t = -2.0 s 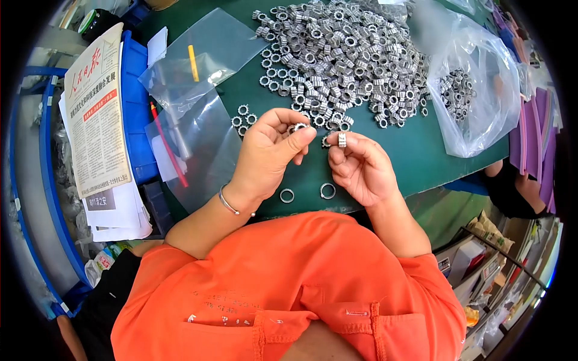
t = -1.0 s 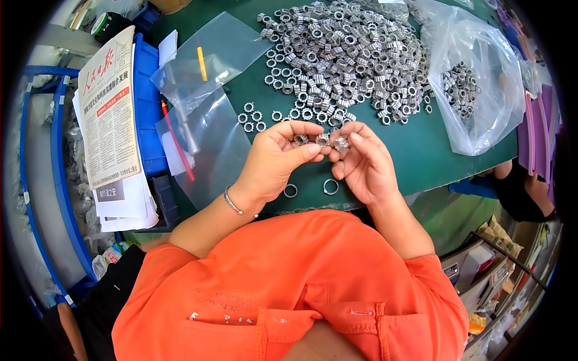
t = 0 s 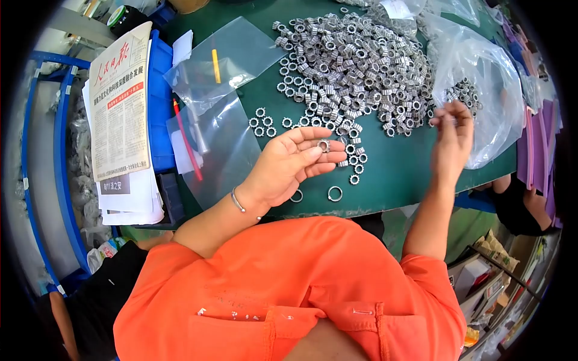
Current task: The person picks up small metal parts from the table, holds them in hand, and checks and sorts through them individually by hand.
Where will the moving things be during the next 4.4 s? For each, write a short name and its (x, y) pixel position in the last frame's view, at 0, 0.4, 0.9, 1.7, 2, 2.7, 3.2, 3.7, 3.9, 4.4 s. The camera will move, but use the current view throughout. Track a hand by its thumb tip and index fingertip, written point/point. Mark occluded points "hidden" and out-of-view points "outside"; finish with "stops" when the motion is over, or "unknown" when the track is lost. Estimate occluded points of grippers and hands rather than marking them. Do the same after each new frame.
handful of ribbed metal rings: (323, 146) (325, 148) (326, 150) (328, 148) (328, 154) (323, 152) (323, 158) (323, 165) (322, 164) (332, 164)
ribbed metal ring: hidden (355, 144) (348, 153) (349, 155) (356, 161) (351, 156) hidden hidden hidden hidden
ribbed metal ring: hidden hidden hidden hidden hidden hidden hidden hidden (355, 145) (355, 159)
left hand: (320, 146)/(330, 135) (314, 140)/(325, 139) (316, 144)/(321, 144) (316, 143)/(325, 140) (325, 158)/(325, 140) (319, 156)/(317, 141) (342, 178)/(341, 178) (328, 168)/(334, 156) (327, 165)/(331, 155) (322, 158)/(330, 158)
right hand: (448, 111)/(452, 102) (355, 148)/(351, 137) (352, 154)/(348, 142) (354, 150)/(351, 136) (332, 166)/(336, 152) (343, 161)/(339, 144) (336, 186)/(338, 170) (351, 152)/(358, 142) (356, 151)/(361, 142) (361, 161)/(359, 151)

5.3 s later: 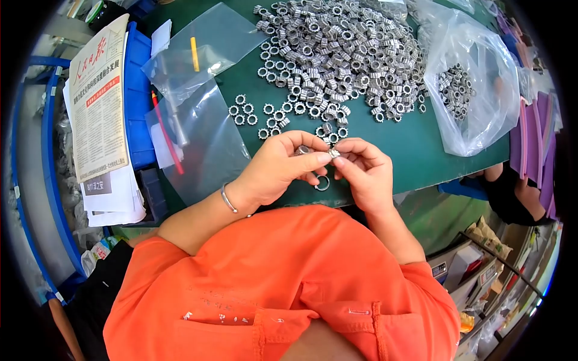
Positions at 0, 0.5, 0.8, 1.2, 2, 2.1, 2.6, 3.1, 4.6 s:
handful of ribbed metal rings: (305, 151) (314, 151) (300, 152) (303, 152) (320, 148) (306, 148) (302, 145) (294, 146) (280, 137)
ribbed metal ring: (334, 153) (327, 152) (326, 155) (325, 154) (322, 148) (320, 149) (318, 147) (318, 151) hidden
ribbed metal ring: hidden hidden hidden hidden hidden hidden (345, 133) (331, 151) hidden
left hand: (321, 156)/(325, 148) (322, 157)/(324, 147) (320, 161)/(322, 147) (322, 157)/(324, 145) (314, 149)/(322, 147) (315, 153)/(319, 145) (313, 154)/(314, 142) (315, 158)/(313, 147) (298, 137)/(298, 133)
right hand: (339, 158)/(339, 146) (347, 155)/(350, 142) (332, 159)/(332, 148) (332, 161)/(333, 149) (345, 144)/(348, 136) (345, 141)/(349, 133) (342, 140)/(347, 127) (324, 158)/(325, 144) (328, 136)/(333, 129)

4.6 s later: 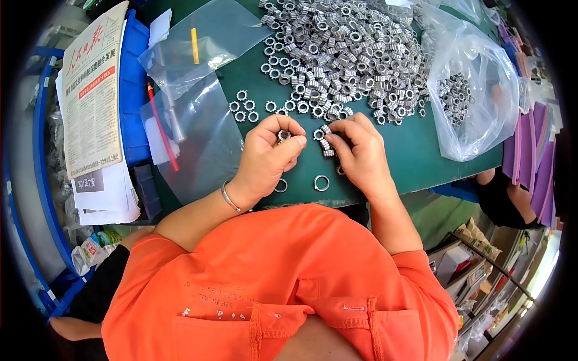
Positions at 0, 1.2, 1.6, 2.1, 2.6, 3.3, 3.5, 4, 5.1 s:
handful of ribbed metal rings: (284, 136) (310, 138) (318, 137) (317, 130) (305, 127) (307, 122) (304, 120) (295, 126) (312, 145)
ribbed metal ring: (326, 130) (360, 145) (357, 143) hidden hidden hidden hidden hidden hidden
ribbed metal ring: hidden hidden hidden hidden (344, 131) (338, 140) (344, 137) (373, 137) (340, 147)
left hand: (302, 137)/(302, 134) (325, 143)/(333, 132) (326, 139)/(330, 130) (323, 131)/(328, 123) (321, 132)/(323, 119) (313, 122)/(318, 111) (310, 117)/(317, 107) (299, 115)/(308, 105) (327, 151)/(329, 136)
right hand: (330, 137)/(336, 130) (368, 142)/(360, 132) (363, 144)/(357, 132) (335, 124)/(337, 112) (342, 137)/(345, 125) (343, 141)/(345, 125) (352, 138)/(348, 126) (370, 131)/(363, 123) (340, 150)/(342, 141)

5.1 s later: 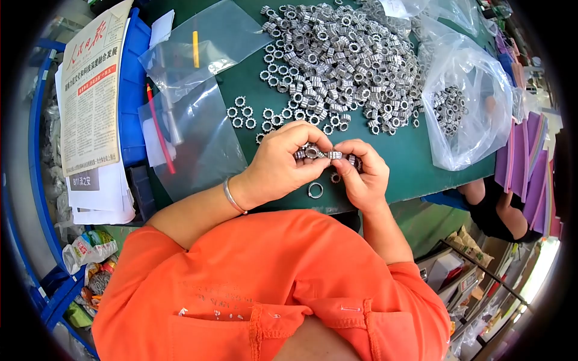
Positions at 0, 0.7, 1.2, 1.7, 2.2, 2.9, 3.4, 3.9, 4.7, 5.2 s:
handful of ribbed metal rings: (308, 153) (301, 150) (299, 149) (298, 144) (300, 144) (294, 135) (299, 195) (303, 202) stops
ribbed metal ring: (335, 155) (327, 148) (325, 146) (323, 141) hidden hidden hidden hidden hidden hidden
ribbed metal ring: hidden (348, 119) (346, 124) (346, 127) (330, 144) hidden hidden hidden hidden hidden
left hand: (323, 159)/(325, 145) (321, 154)/(321, 141) (318, 153)/(317, 143) (314, 148)/(314, 138) (328, 155)/(323, 139) (310, 138)/(303, 130) (309, 171)/(311, 184) (318, 186)/(317, 196) stops
right hand: (335, 159)/(337, 150) (340, 148)/(344, 142) (349, 130)/(353, 122) (347, 126)/(347, 118) (334, 147)/(331, 136) (355, 134)/(356, 126) (352, 138)/(347, 130) (361, 131)/(353, 124) (351, 134)/(348, 122) (353, 136)/(345, 127)

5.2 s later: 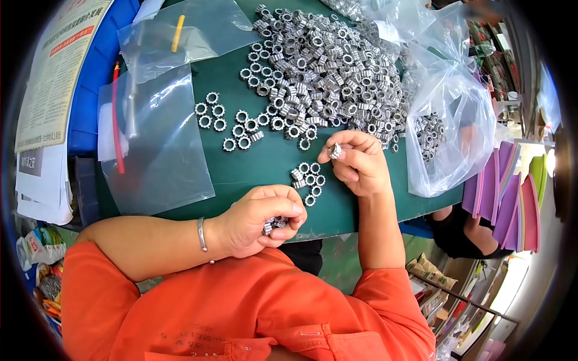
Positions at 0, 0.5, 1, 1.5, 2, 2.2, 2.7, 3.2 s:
handful of ribbed metal rings: (275, 224) (275, 224) (279, 216) (282, 208) stops
ribbed metal ring: (336, 152) (330, 154) (318, 186) (312, 180) stops
left hand: (298, 207)/(297, 215) (299, 207)/(298, 215) (303, 184)/(314, 197) (299, 178)/(306, 191) stops
right hand: (338, 152)/(330, 141) (333, 153)/(323, 145) (322, 176)/(314, 165) (311, 188)/(297, 172) (309, 188)/(298, 171) (309, 187)/(298, 170) (310, 181)/(308, 167) (312, 181)/(311, 170)

